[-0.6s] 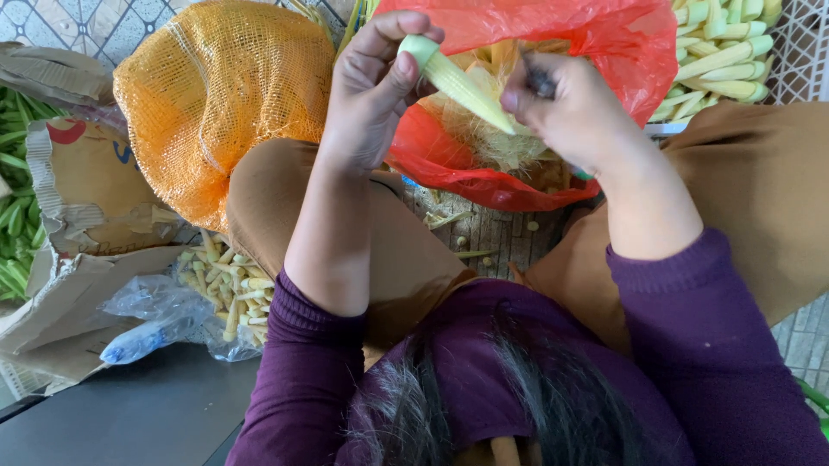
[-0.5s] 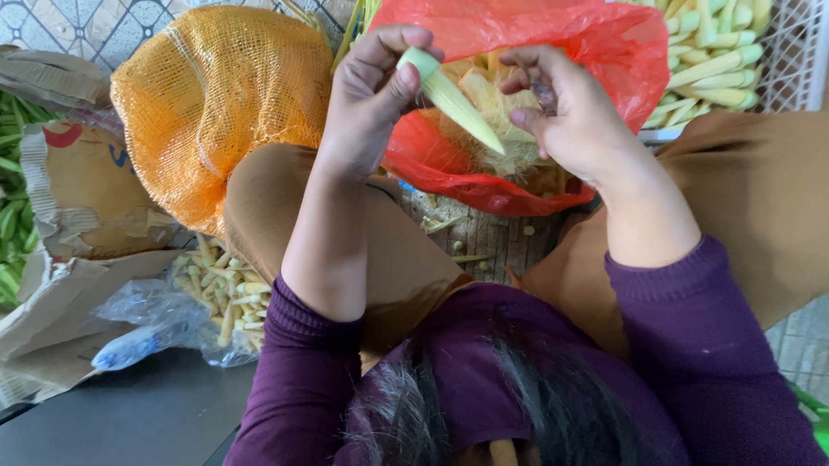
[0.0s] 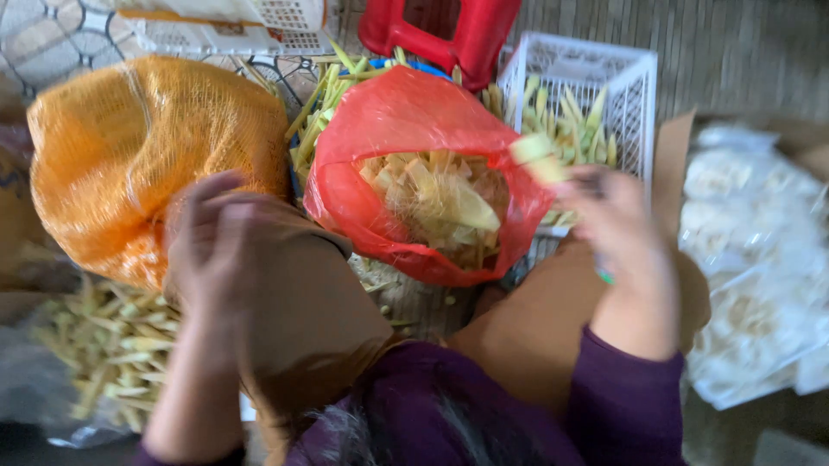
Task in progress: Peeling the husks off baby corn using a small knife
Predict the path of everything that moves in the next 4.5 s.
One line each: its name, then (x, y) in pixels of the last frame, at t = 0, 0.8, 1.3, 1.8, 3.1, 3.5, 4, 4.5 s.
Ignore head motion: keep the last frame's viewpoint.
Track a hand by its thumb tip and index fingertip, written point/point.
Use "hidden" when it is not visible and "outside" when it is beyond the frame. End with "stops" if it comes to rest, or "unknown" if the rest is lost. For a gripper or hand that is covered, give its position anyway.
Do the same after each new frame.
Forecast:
small knife with green handle: (596, 220) (548, 208) (503, 200) (504, 200) (434, 232) (427, 227) (418, 233) (419, 239)
baby corn in green husk: hidden hidden hidden hidden (237, 168) (363, 201) (363, 208) (366, 207)
left hand: (247, 205)/(244, 192) (178, 213)/(177, 206) (182, 143)/(187, 159) (187, 192)/(193, 194) (214, 227)/(230, 221) (335, 237)/(338, 221) (361, 221)/(368, 198) (372, 222)/(365, 192)
right hand: (555, 186)/(557, 177) (529, 207)/(515, 188) (484, 206)/(470, 183) (482, 204)/(471, 188) (432, 207)/(415, 177) (420, 202)/(410, 166) (401, 208)/(395, 164) (399, 203)/(396, 178)

